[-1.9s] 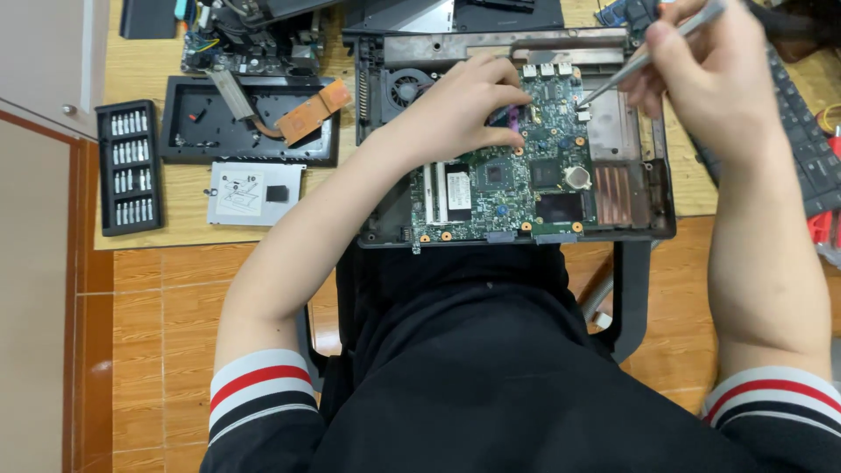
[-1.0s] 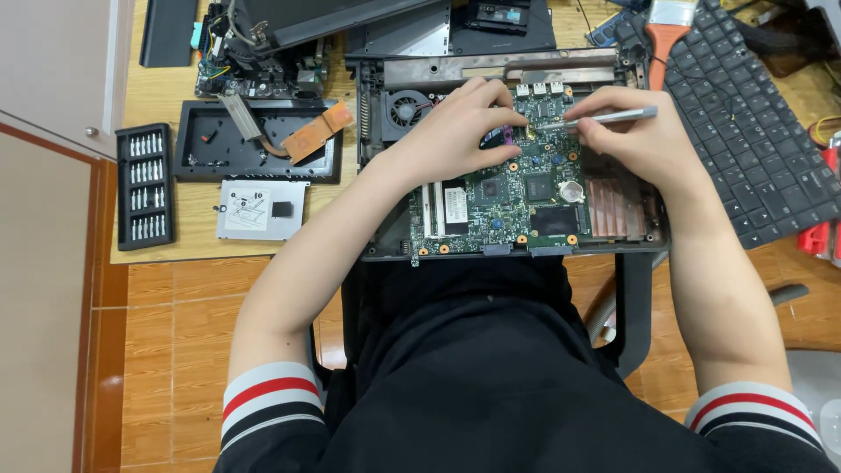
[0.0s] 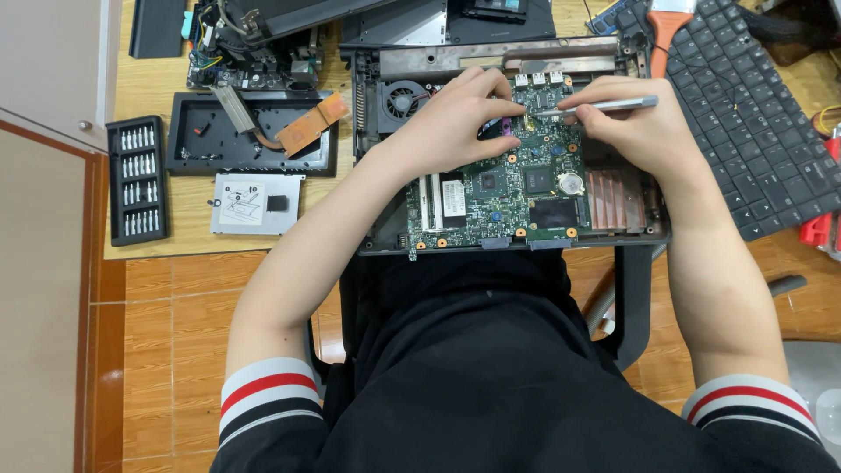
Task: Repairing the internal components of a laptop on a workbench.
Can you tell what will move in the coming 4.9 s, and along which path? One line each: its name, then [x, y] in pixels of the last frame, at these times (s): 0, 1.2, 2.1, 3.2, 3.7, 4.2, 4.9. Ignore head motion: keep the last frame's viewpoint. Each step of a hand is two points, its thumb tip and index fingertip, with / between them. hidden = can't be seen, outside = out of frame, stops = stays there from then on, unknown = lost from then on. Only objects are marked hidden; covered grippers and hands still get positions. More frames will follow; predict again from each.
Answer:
silver precision screwdriver: [597, 108] [593, 110] [595, 110] [594, 111] [596, 111] [615, 107] [573, 110]
left hand: [515, 146]/[521, 109] [515, 146]/[521, 111] [514, 145]/[520, 110] [515, 148]/[522, 112] [514, 147]/[521, 112] [508, 148]/[508, 108] [479, 148]/[477, 113]
right hand: [578, 110]/[567, 100] [576, 113]/[566, 105] [579, 114]/[567, 104] [577, 115]/[565, 105] [579, 115]/[567, 106] [594, 107]/[583, 103] [555, 118]/[545, 110]

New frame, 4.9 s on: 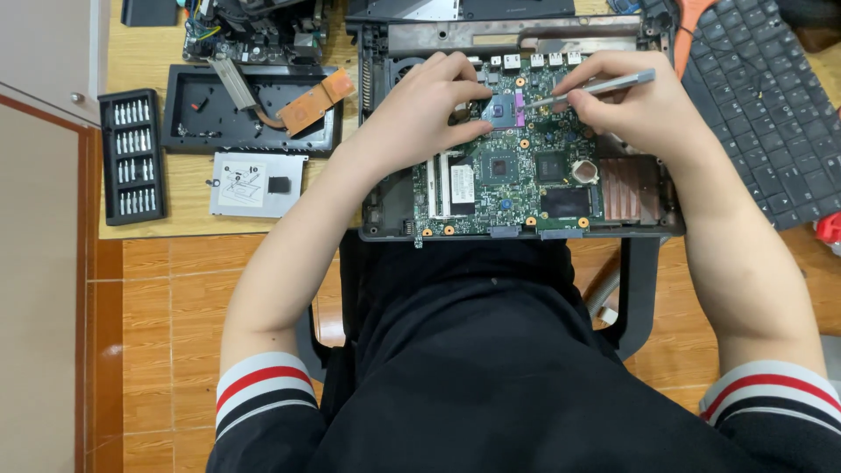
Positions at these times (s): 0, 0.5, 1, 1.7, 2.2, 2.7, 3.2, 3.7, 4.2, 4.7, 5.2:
silver precision screwdriver: [589, 91] [578, 76] [517, 50] [536, 61] [537, 59] [533, 60] [591, 61] [596, 166] [583, 181] [575, 177] [578, 171]
left hand: [489, 130]/[488, 93] [488, 129]/[487, 92] [556, 50]/[562, 23] [544, 61]/[536, 42] [564, 67]/[522, 57] [546, 75]/[553, 60] [500, 127]/[506, 78] [510, 236]/[502, 181] [512, 234]/[506, 179] [509, 225]/[504, 178] [508, 224]/[501, 173]
right hand: [569, 99]/[559, 91] [552, 93]/[548, 82] [515, 94]/[514, 67] [563, 70]/[559, 48] [548, 46]/[550, 27] [541, 50]/[550, 32] [580, 69]/[592, 64] [580, 180]/[576, 162] [559, 183]/[551, 166] [545, 185]/[537, 170] [543, 183]/[534, 172]

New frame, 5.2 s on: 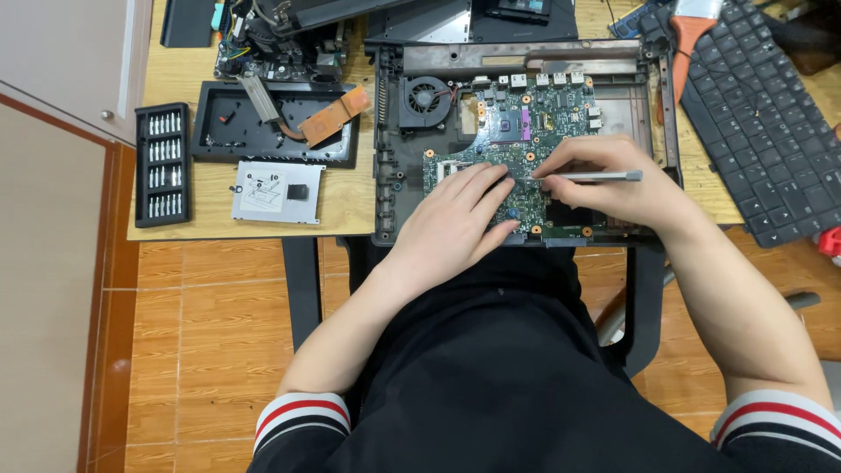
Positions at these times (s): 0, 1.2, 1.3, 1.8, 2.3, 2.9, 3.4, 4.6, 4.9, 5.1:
silver precision screwdriver: [581, 176] [578, 172] [577, 169] [576, 173] [574, 174] [568, 175] [563, 175] [560, 172] [560, 175] [559, 181]
left hand: [514, 226]/[507, 178] [509, 221]/[508, 184] [506, 219]/[505, 185] [503, 220]/[499, 180] [503, 220]/[502, 177] [499, 208]/[492, 174] stops
right hand: [547, 188]/[538, 178] [545, 183]/[539, 172] [545, 184]/[539, 173] [544, 188]/[537, 178] [541, 186]/[535, 176] [536, 191]/[527, 178] [534, 187]/[524, 173] [530, 184]/[521, 170] stops

